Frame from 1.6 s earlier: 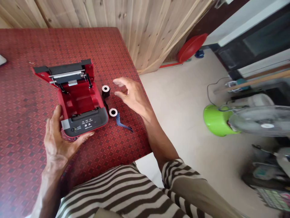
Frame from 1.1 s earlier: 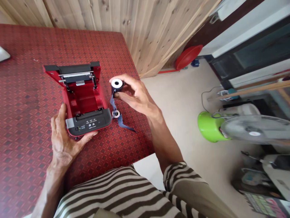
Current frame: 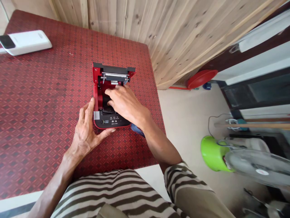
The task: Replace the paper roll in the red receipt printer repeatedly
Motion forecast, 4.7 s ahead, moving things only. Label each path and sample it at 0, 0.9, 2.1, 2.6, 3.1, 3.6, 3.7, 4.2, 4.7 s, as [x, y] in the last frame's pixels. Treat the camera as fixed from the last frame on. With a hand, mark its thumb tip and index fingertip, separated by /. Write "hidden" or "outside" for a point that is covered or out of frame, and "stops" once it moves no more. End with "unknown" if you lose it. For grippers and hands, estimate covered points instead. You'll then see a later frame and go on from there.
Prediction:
dark paper roll with white end: [108, 102] [115, 106] [115, 106] [115, 106] [115, 106] [110, 104] [108, 102] [108, 100] [141, 83]
left hand: [115, 130]/[94, 97] [96, 80]/[93, 76] [98, 113]/[95, 99] [101, 114]/[98, 99] [97, 113]/[94, 99] [101, 116]/[94, 100] stops
right hand: [110, 99]/[106, 98] [120, 115]/[112, 119] [139, 128]/[136, 125] unknown

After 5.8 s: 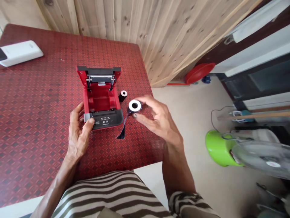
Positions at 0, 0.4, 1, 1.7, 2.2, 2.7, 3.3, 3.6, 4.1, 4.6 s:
red and black receipt printer with hinged lid: [101, 99] [101, 99] [100, 98] [101, 104] [101, 105] [103, 105] [103, 105] [101, 100] [102, 102] [101, 104]
dark paper roll with white end: [135, 107] [98, 103] [100, 107] [103, 107] [103, 107] [103, 107] [103, 107] [103, 107] [103, 107] [100, 108]
left hand: [93, 117]/[87, 103] [93, 119]/[85, 104] [85, 115]/[85, 103] [85, 81]/[81, 80] [91, 104]/[88, 94] [86, 115]/[84, 103] [88, 116]/[87, 104] [88, 116]/[86, 104] [92, 122]/[87, 108] [87, 117]/[85, 106]
right hand: [127, 114]/[127, 105] [102, 100]/[100, 106] [99, 113]/[93, 110] [109, 116]/[102, 118] [109, 118]/[102, 117] [127, 120]/[125, 110] [125, 123]/[123, 114] [124, 123]/[125, 113] [125, 126]/[124, 116] [102, 107]/[100, 109]

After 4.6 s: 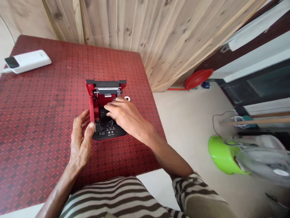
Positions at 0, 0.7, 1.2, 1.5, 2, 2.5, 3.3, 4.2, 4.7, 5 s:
dark paper roll with white end: [127, 99] [127, 99] [127, 99] [127, 99] [144, 105] [105, 112] [106, 114] hidden hidden hidden
dark paper roll with white end: [105, 113] [132, 112] [134, 125] stops
left hand: [93, 122]/[91, 111] [95, 123]/[90, 111] [96, 122]/[90, 110] [96, 122]/[91, 110] [96, 122]/[91, 110] [95, 124]/[91, 111] [95, 124]/[91, 112] [97, 111]/[89, 99] [99, 115]/[93, 103] [90, 121]/[90, 109]
right hand: [107, 112]/[105, 114] [129, 119]/[129, 111] [131, 131]/[128, 120] [133, 109]/[132, 99] [137, 115]/[132, 98] [110, 110]/[103, 111] [112, 120]/[97, 119] [116, 129]/[110, 129] [118, 126]/[112, 127] [126, 129]/[124, 126]

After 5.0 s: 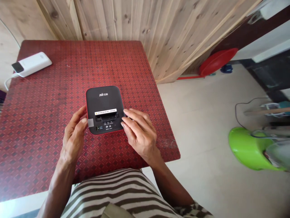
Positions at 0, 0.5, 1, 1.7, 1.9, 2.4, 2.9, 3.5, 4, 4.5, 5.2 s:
red and black receipt printer with hinged lid: [105, 110] [107, 109] [106, 108] [103, 104] stops
dark paper roll with white end: hidden hidden [106, 110] [102, 109] [102, 108] [109, 103] [125, 95] stops
dark paper roll with white end: [130, 118] [130, 118] [130, 118] [130, 118] [130, 118] [130, 118] [130, 118] [131, 118] [123, 117] [102, 108] [101, 108]
left hand: [87, 116]/[88, 106] [92, 119]/[91, 109] [92, 119]/[91, 110] [90, 122]/[91, 112] [91, 121]/[91, 112] [90, 121]/[90, 112] [90, 120]/[89, 111] [91, 121]/[90, 111] [91, 120]/[90, 112] [91, 122]/[91, 112] [78, 113]/[81, 105]
right hand: [124, 123]/[120, 119] [131, 125]/[126, 121] [131, 123]/[128, 117] [101, 101]/[97, 104] [104, 100]/[99, 103] [110, 105]/[106, 99] [122, 99]/[124, 94] [127, 125]/[127, 116] [122, 131]/[119, 111] [108, 106]/[104, 108] [100, 122]/[95, 116]

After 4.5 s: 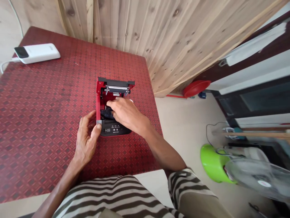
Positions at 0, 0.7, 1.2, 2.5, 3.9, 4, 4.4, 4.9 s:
red and black receipt printer with hinged lid: [114, 107] [114, 106] [114, 110] [115, 113] [114, 106] stops
dark paper roll with white end: [109, 111] [113, 110] [114, 111] [114, 111] [114, 111] [114, 111] [109, 110] [141, 112]
left hand: [99, 123]/[96, 112] [89, 111]/[89, 103] unknown
right hand: [114, 109]/[109, 111] [110, 124]/[105, 117] [118, 122]/[116, 127] [132, 128]/[132, 123] [136, 121]/[131, 117] [126, 112]/[119, 113] [110, 106]/[105, 107] [137, 119]/[139, 110]

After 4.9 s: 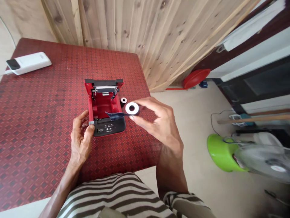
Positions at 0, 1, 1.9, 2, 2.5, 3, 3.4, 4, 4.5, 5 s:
dark paper roll with white end: [123, 102] [123, 101] [103, 110] [103, 110] [103, 112] [107, 111] hidden hidden hidden hidden
dark paper roll with white end: [132, 109] [129, 120] stops
left hand: [92, 123]/[89, 112] [92, 122]/[88, 110] [93, 124]/[90, 112] [93, 124]/[90, 112] [93, 123]/[90, 112] [77, 77]/[79, 76] [95, 101]/[88, 88] [100, 113]/[94, 103] [93, 122]/[88, 112] [94, 122]/[90, 110]
right hand: [128, 116]/[128, 107] [124, 106]/[121, 97] [109, 110]/[104, 112] [109, 109]/[104, 112] [106, 117]/[99, 117] [113, 120]/[109, 125] [116, 125]/[110, 128] [117, 123]/[111, 125] [132, 133]/[130, 136] [127, 134]/[126, 138]

